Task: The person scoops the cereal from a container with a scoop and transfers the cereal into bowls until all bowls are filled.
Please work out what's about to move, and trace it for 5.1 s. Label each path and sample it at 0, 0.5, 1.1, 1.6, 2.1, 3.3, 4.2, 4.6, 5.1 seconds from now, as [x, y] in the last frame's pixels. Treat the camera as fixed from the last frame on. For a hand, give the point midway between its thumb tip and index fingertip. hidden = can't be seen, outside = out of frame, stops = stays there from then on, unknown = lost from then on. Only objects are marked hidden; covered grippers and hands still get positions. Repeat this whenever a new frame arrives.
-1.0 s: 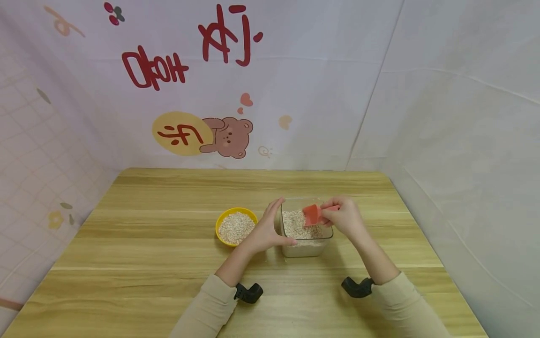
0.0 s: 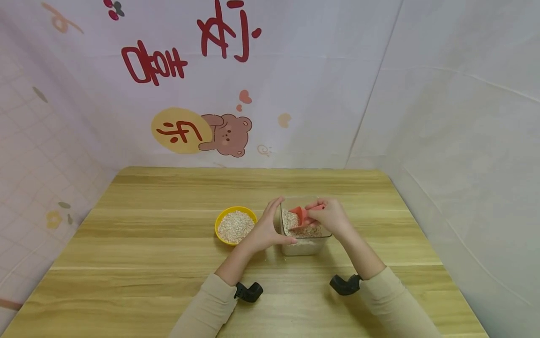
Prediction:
pink plastic scoop: [304, 215] [302, 215] [303, 213] [306, 213] [307, 211] [294, 202] [272, 204] [265, 202] [259, 204]
right hand: [307, 212] [309, 211] [313, 210] [318, 210] [321, 208] [309, 200] [287, 200] [277, 198] [270, 201]

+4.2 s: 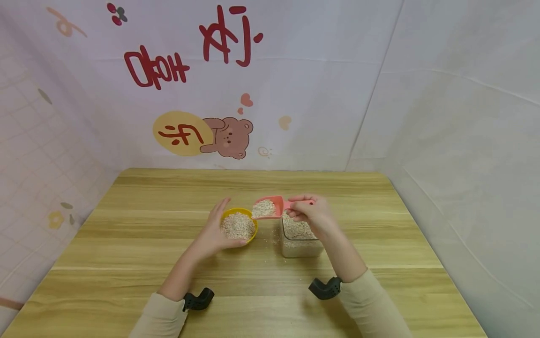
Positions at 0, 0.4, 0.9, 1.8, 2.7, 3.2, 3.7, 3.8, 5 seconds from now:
pink plastic scoop: [275, 207] [268, 205] [261, 207] [255, 207] [260, 203] [263, 204] [265, 205] [266, 205] [294, 205]
right hand: [289, 203] [280, 201] [273, 204] [262, 202] [267, 201] [271, 200] [276, 202] [279, 202] [309, 203]

